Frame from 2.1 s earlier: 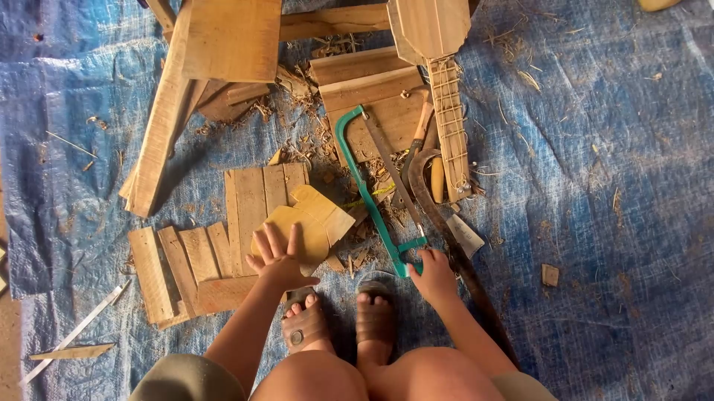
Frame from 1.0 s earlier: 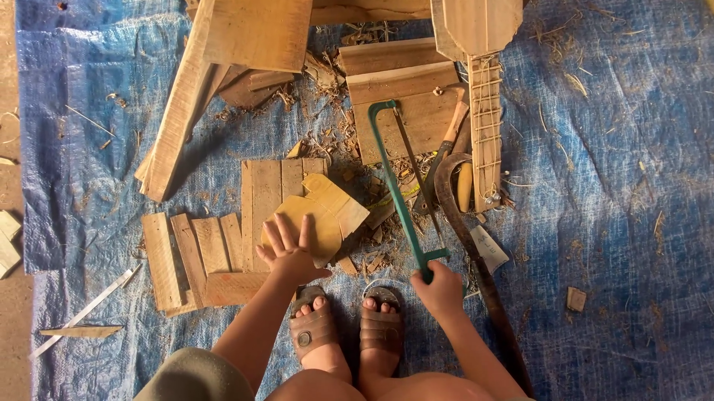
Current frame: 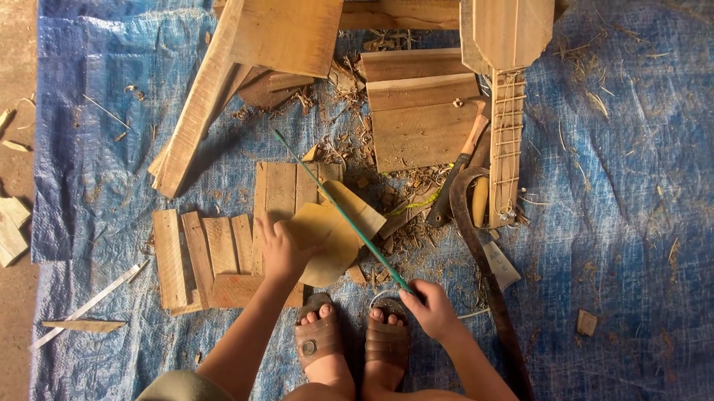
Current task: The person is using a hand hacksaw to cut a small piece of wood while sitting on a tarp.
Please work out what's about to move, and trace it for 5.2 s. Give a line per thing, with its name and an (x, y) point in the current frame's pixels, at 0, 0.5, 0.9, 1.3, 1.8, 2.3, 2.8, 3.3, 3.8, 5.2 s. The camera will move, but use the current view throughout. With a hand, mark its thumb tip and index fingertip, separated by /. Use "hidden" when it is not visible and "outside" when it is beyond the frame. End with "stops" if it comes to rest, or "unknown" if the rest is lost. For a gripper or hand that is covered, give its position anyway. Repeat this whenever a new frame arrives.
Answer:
green hacksaw: (349, 219) (370, 193) (362, 197) (361, 209) (360, 238) (357, 227) (341, 214) (346, 213) (361, 190) (365, 202)
small yellowish shaped wood piece: (331, 234) (320, 209) (336, 202) (311, 209) (314, 221) (313, 218) (314, 218) (316, 219) (342, 238) (342, 244)
left hand: (325, 246)/(288, 222) (310, 213)/(301, 188) (312, 214)/(308, 217) (322, 234)/(329, 207) (322, 266)/(329, 237) (333, 252)/(310, 217) (339, 259)/(309, 215) (327, 250)/(322, 231) (315, 223)/(312, 217) (354, 274)/(338, 223)
right hand: (401, 294)/(403, 302) (435, 302)/(432, 310) (425, 304)/(427, 314) (422, 312)/(424, 321) (404, 328)/(407, 336) (404, 314)/(405, 322) (391, 290)/(392, 305) (403, 311)/(402, 315) (420, 302)/(419, 307) (409, 285)/(408, 308)

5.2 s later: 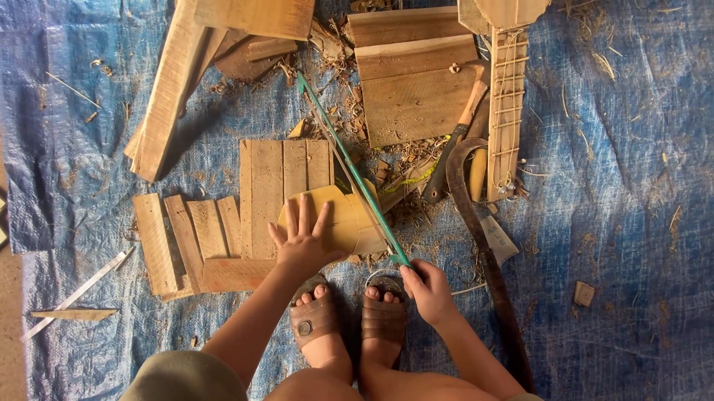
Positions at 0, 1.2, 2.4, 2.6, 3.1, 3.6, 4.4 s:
green hacksaw: (355, 178) (392, 241) (352, 166) (381, 225) (342, 172) (377, 212) (362, 176)
small yellowish shaped wood piece: (332, 223) (337, 212) (338, 209) (341, 211) (342, 208) (338, 212) (339, 214)
left hand: (347, 254)/(328, 200) (353, 245)/(329, 195) (353, 243)/(329, 195) (353, 243)/(334, 195) (356, 242)/(328, 195) (358, 244)/(331, 195) (349, 247)/(336, 196)
right hand: (403, 264)/(403, 288) (443, 338)/(448, 361) (383, 246)/(392, 280) (425, 324)/(421, 334) (381, 254)/(389, 278) (424, 283)/(431, 319) (400, 247)/(406, 278)

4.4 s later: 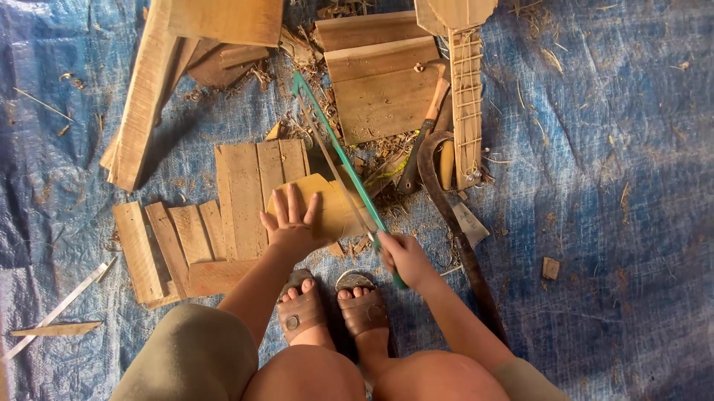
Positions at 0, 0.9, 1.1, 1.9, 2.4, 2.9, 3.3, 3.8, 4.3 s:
green hacksaw: (340, 167) (327, 155) (361, 208) (355, 200) (368, 199) (351, 175) (385, 227) (360, 199) (375, 209)
left hand: (332, 238)/(316, 190) (336, 232)/(310, 187) (335, 232)/(314, 187) (336, 235)/(318, 188) (341, 249)/(330, 199) (346, 242)/(328, 195) (344, 247)/(330, 197) (343, 239)/(322, 193) (342, 247)/(329, 198)
right hand: (380, 232)/(388, 261) (371, 229)/(379, 259) (409, 287)/(417, 309) (407, 275)/(414, 301) (417, 256)/(421, 283) (394, 248)/(401, 277) (444, 301)/(452, 327) (410, 271)/(417, 297) (422, 271)/(433, 301)

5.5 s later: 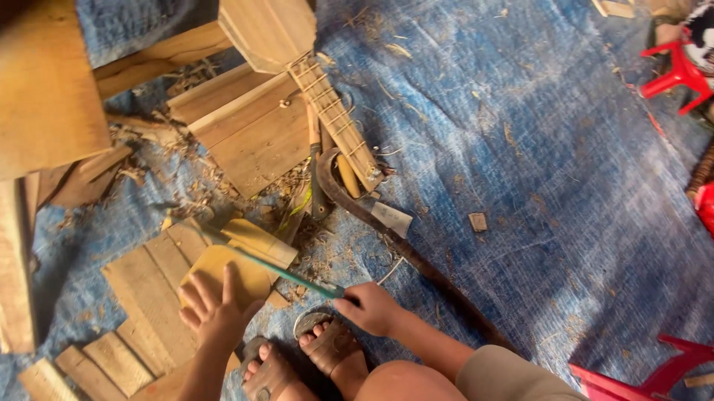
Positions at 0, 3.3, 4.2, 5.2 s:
green hacksaw: (273, 267) (241, 263) (256, 244) (181, 240)
small yellowish shaped wood piece: (236, 267) (193, 278) (211, 282) (207, 286)
left hand: (262, 298)/(229, 263) (213, 252)/(206, 241) (236, 310)/(191, 276) (235, 309)/(190, 278)
right hand: (337, 305)/(350, 318) (276, 302)/(304, 311) (314, 289)/(318, 297) (260, 281)/(276, 305)

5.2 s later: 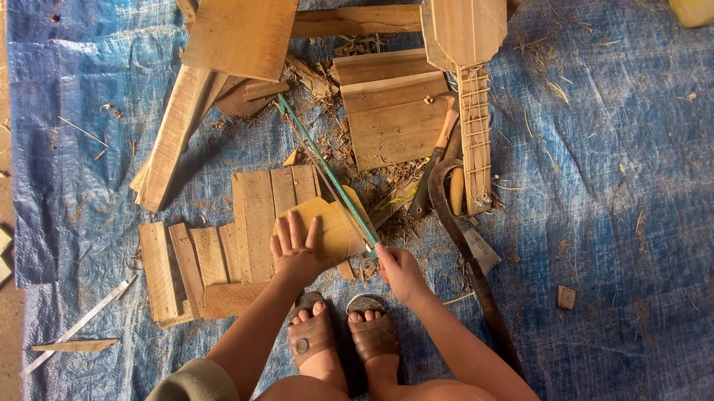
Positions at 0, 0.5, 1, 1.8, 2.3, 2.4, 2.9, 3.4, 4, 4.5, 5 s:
green hacksaw: (330, 180) (334, 182) (373, 214) (363, 210) (364, 205) (362, 204) (368, 232) (344, 205) (345, 194) (341, 190) (333, 185)
small yellowish shaped wood piece: (326, 228) (326, 226) (337, 222) (335, 216) (332, 216) (332, 215) (327, 223) stops
right hand: (379, 246)/(384, 274) (382, 248)/(389, 277) (420, 280)/(440, 314) (415, 285)/(430, 312) (423, 261)/(439, 295) (423, 263)/(438, 298) (429, 294)/(444, 327) (396, 267)/(407, 302) (394, 266)/(397, 298) (391, 261)/(395, 292) (382, 253)/(390, 286)

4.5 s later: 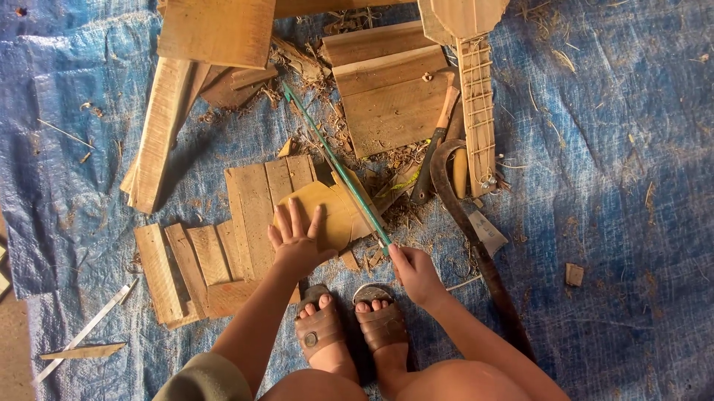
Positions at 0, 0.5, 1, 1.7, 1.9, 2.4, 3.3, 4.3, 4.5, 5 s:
green hacksaw: (338, 173) (329, 167) (350, 196) (364, 208) (361, 206) (350, 211) (328, 171) (349, 197) (345, 198) (383, 226)
left hand: (338, 252)/(319, 204) (339, 253)/(319, 204) (338, 249)/(318, 202) (337, 245)/(315, 199) (337, 244)/(315, 199) (336, 240)/(312, 196) stops
right hand: (394, 245)/(399, 276) (384, 237)/(394, 271) (409, 267)/(418, 304) (427, 251)/(441, 287) (421, 252)/(441, 291) (404, 279)/(412, 305) (383, 222)/(397, 255) (411, 252)/(426, 286) (403, 267)/(413, 299) (453, 284)/(470, 318)

